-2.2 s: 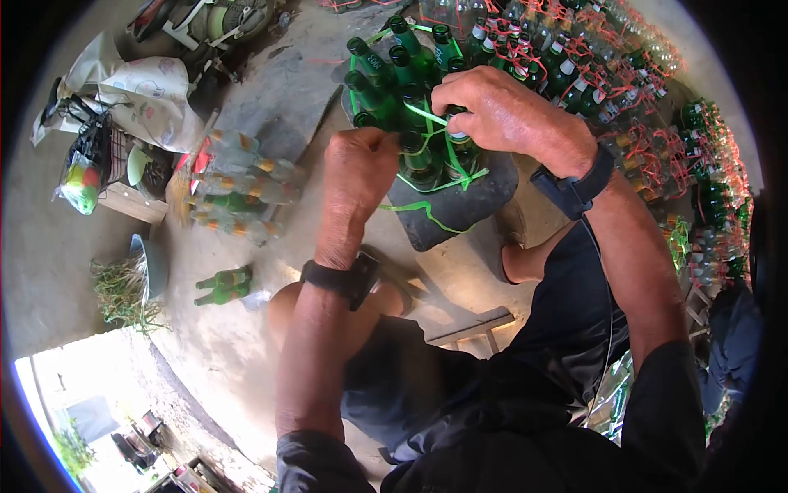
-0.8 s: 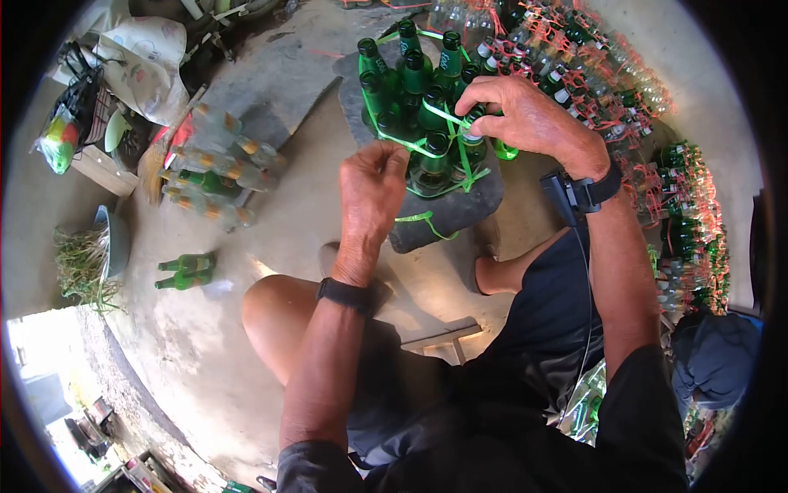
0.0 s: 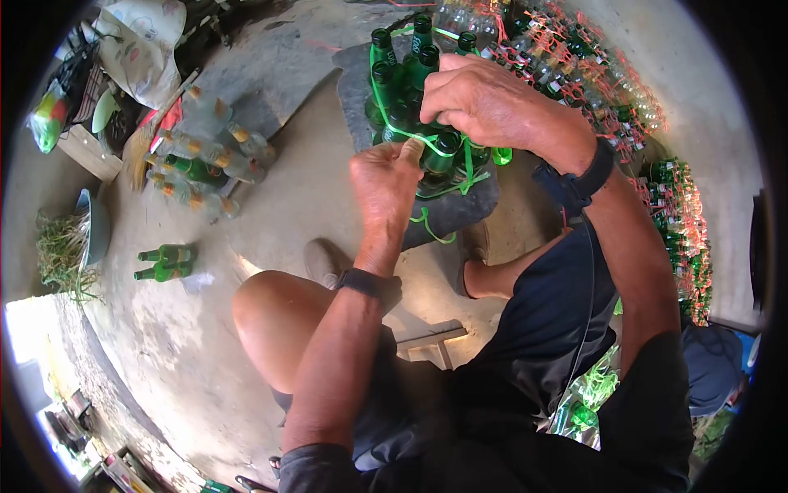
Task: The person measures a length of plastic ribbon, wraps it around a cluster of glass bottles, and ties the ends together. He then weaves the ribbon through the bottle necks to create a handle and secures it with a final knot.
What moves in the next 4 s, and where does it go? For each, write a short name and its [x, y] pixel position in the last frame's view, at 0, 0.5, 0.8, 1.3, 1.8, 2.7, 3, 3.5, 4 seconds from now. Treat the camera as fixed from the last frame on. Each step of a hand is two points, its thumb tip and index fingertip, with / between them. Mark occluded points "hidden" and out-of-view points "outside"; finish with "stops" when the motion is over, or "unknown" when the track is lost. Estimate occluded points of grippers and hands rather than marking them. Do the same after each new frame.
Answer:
left hand: [416, 139]/[418, 155] [416, 139]/[420, 156] [415, 141]/[421, 157] [416, 144]/[420, 162] [420, 139]/[423, 157] [420, 132]/[425, 154] [418, 132]/[425, 159] [413, 132]/[422, 156] [427, 137]/[434, 148]
right hand: [448, 115]/[433, 115] [444, 134]/[431, 132] [434, 132]/[432, 128] [439, 126]/[436, 124] [442, 116]/[440, 117] [439, 115]/[454, 107] [446, 106]/[464, 90] [453, 104]/[463, 90] [459, 90]/[479, 71]

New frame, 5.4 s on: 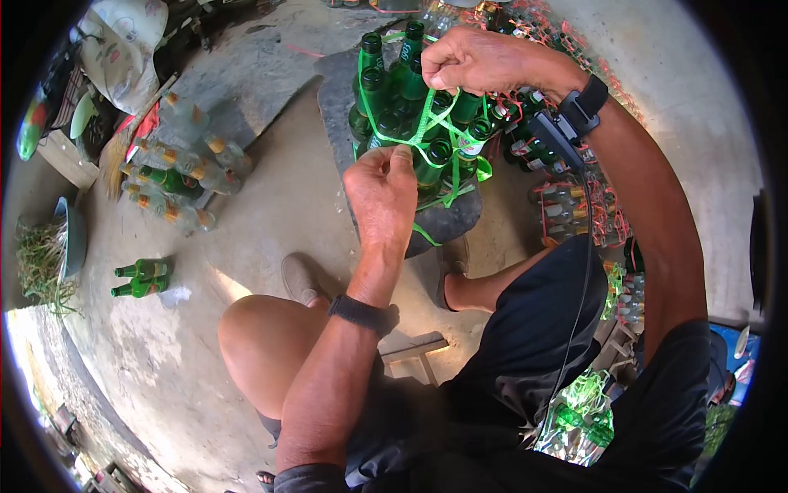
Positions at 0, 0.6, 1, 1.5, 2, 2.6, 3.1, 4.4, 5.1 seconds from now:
bundle of green glass bottles: [416, 113] [413, 117] [413, 119] [413, 121] [414, 122] [417, 124] [425, 126] [428, 125] [418, 134]
green plastic ribbon: [417, 139] [411, 144] [406, 145] [398, 149] [399, 151] [430, 156] [461, 159] [442, 152] [458, 155]
left hand: [401, 148]/[408, 160] [387, 160]/[394, 169] [366, 166]/[373, 176] [378, 164]/[376, 172] [376, 167]/[374, 173] [412, 179]/[409, 184] [449, 176]/[447, 179] [405, 149]/[401, 147] [437, 167]/[428, 176]
right hand: [435, 88]/[447, 90] [439, 94]/[431, 99] [444, 95]/[432, 99] [421, 168]/[439, 149] [415, 174]/[427, 147] [456, 171]/[460, 147] [485, 169]/[480, 146] [485, 170]/[479, 149] [498, 148]/[488, 134]

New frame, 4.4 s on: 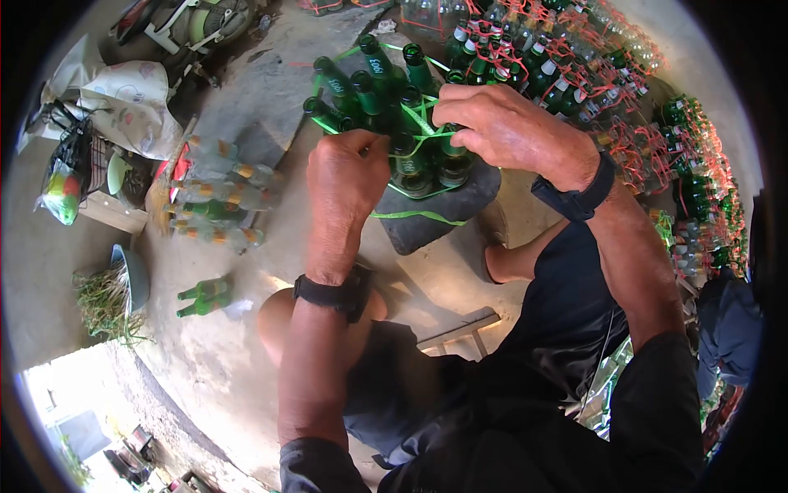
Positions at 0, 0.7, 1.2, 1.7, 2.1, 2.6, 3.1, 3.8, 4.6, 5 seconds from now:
bundle of green glass bottles: [394, 115] [388, 125] [389, 124] [386, 128] [380, 133] [380, 133] [380, 134] [373, 135] [375, 130] [378, 128]
green plastic ribbon: [419, 134] [433, 133] [418, 151] [411, 159] [410, 158] [401, 156] [404, 152] [402, 150] [410, 148] [411, 146]
left hand: [381, 142]/[379, 141] [413, 150]/[412, 160] [401, 165]/[401, 161] [399, 175]/[402, 179] [398, 165]/[404, 172] [398, 159]/[404, 172] [397, 158]/[406, 173] [398, 156]/[410, 176] [404, 153]/[417, 166] [403, 154]/[417, 168]
right hand: [462, 141]/[448, 122] [471, 115]/[455, 105] [467, 123]/[444, 107] [471, 119]/[444, 102] [423, 124]/[402, 127] [422, 141]/[407, 159] [424, 135]/[416, 138] [416, 108]/[410, 105] [416, 112]/[415, 101] [412, 91]/[416, 79]

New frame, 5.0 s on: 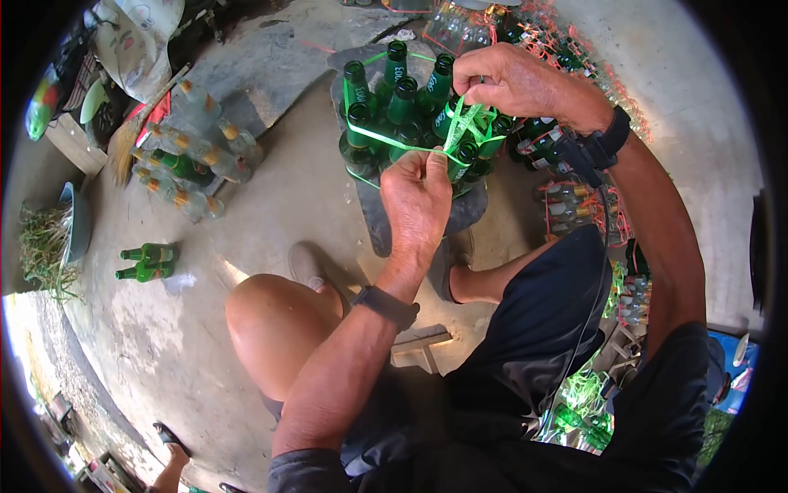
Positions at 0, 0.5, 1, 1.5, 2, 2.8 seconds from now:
left hand: [437, 152]/[442, 171] [437, 151]/[444, 166] [440, 151]/[447, 160] [433, 157]/[439, 170] [423, 161]/[430, 171] [407, 159]/[407, 169]
right hand: [469, 98]/[475, 90] [466, 89]/[465, 84] [462, 90]/[457, 95] [458, 92]/[447, 99] [467, 145]/[475, 122] [464, 166]/[472, 142]

